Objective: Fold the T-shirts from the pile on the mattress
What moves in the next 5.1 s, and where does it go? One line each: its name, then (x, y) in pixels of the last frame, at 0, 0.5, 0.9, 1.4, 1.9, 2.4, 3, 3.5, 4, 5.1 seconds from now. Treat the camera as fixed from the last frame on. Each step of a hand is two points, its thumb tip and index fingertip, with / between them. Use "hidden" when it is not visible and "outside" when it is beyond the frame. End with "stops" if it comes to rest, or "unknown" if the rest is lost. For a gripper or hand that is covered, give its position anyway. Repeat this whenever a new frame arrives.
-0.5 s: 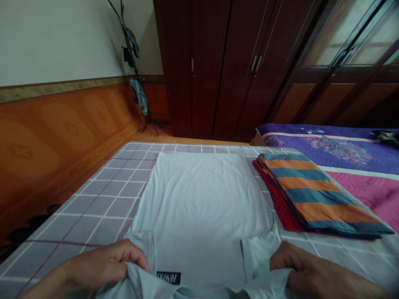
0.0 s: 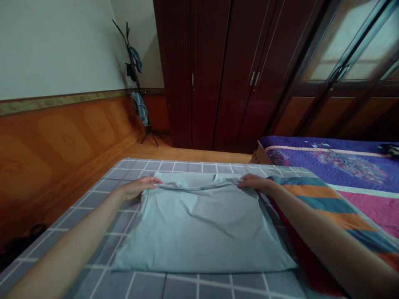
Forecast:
light grey T-shirt: (203, 226) (204, 225) (205, 225) (197, 220) (201, 224) (195, 219) (198, 216) (197, 217) (197, 217) (216, 218)
left hand: (158, 188)/(162, 184) (163, 181)/(162, 181) (155, 184)/(155, 181) (156, 183)/(160, 179) (175, 186)/(179, 180) (276, 259)/(277, 234) (278, 264)/(280, 246) (278, 264)/(281, 247) (280, 263)/(281, 244) (191, 185)/(197, 190)
right hand: (240, 187)/(241, 188) (237, 183)/(243, 188) (246, 194)/(244, 184) (285, 257)/(271, 242) (257, 188)/(257, 185) (247, 186)/(248, 184) (249, 184)/(249, 184) (245, 180)/(240, 176) (233, 184)/(226, 177) (158, 233)/(160, 215)

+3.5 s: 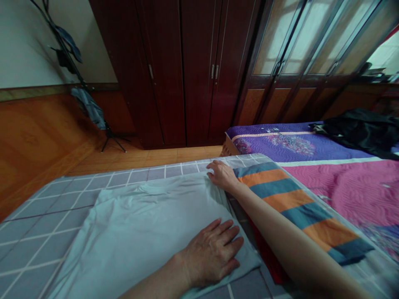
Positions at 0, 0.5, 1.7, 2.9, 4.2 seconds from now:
light grey T-shirt: (159, 233) (159, 233) (171, 237) (173, 227) (162, 236)
left hand: (241, 267)/(244, 244) (242, 266)/(243, 241) (108, 216)/(125, 218) (100, 203)/(103, 202) (80, 229)/(82, 208)
right hand: (208, 177)/(204, 173) (196, 184)/(189, 177) (83, 289)/(94, 255) outside outside

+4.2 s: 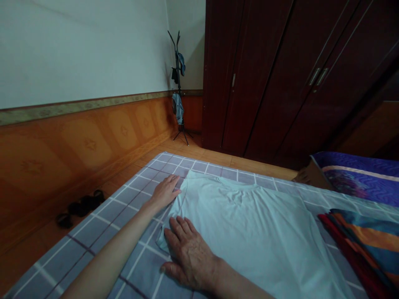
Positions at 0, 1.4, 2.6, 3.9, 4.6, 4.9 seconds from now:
left hand: (180, 191)/(182, 179) (173, 212)/(174, 206) (189, 250)/(194, 219) (250, 260)/(255, 237) (214, 238)/(222, 216) (192, 231)/(199, 217)
right hand: (161, 273)/(164, 232) (192, 217)/(196, 199) (191, 224)/(197, 203) outside/(264, 277) outside/(343, 282) (336, 295)/(346, 290)

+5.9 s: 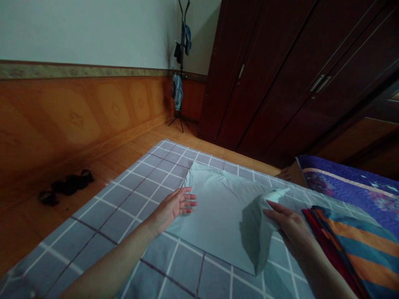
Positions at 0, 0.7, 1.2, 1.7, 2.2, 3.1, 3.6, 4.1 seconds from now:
light grey T-shirt: (228, 214) (206, 201) (206, 204) (207, 207) (214, 258) (213, 251) (214, 255) (214, 262)
left hand: (186, 190)/(192, 190) (180, 209)/(180, 186) (176, 204)/(182, 181) (173, 227)/(172, 205) (179, 236)/(179, 222) (194, 196)/(195, 192) (191, 199)/(193, 191) (215, 215)/(221, 207)
right hand: (261, 208)/(257, 202) (212, 256)/(201, 243) (236, 256)/(224, 252) (242, 259)/(231, 259) unknown

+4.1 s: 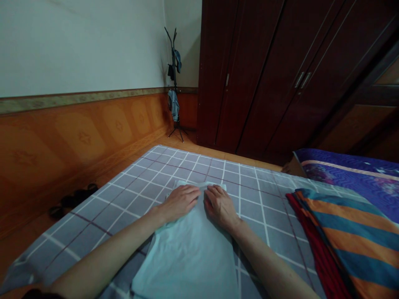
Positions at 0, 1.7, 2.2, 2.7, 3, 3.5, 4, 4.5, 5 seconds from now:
left hand: (195, 201)/(202, 194) (163, 219)/(161, 222) (163, 213)/(161, 218) (180, 219)/(185, 206) (182, 223)/(184, 199) (193, 227)/(195, 202) (195, 215)/(193, 191) (199, 236)/(199, 200) (196, 209)/(193, 189)
right hand: (208, 200)/(203, 193) outside unknown

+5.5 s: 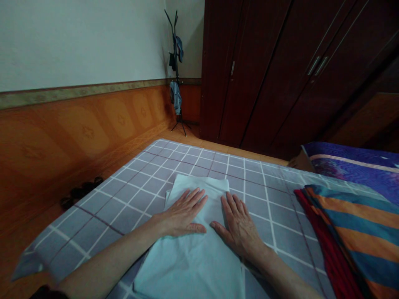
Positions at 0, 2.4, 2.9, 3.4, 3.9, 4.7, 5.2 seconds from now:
light grey T-shirt: (195, 235) (195, 235) (196, 236) (212, 243) (212, 243) (291, 274) outside
left hand: (205, 231)/(208, 197) (160, 228)/(162, 212) (158, 254)/(155, 259) (171, 204)/(170, 200) (182, 199)/(179, 201) (261, 195)/(258, 191) outside

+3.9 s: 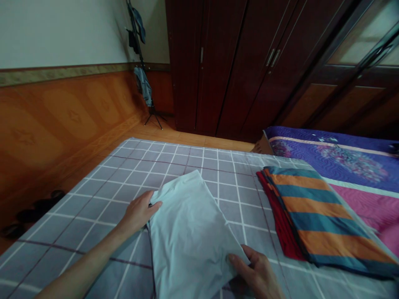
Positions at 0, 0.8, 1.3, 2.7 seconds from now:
light grey T-shirt: (192, 234) (255, 246) (362, 216) (309, 211)
left hand: (159, 202)/(157, 204) (227, 188)/(225, 184) (329, 155)/(323, 150) (332, 252)/(318, 227)
right hand: (226, 251)/(227, 260) (370, 295)/(347, 288) unknown

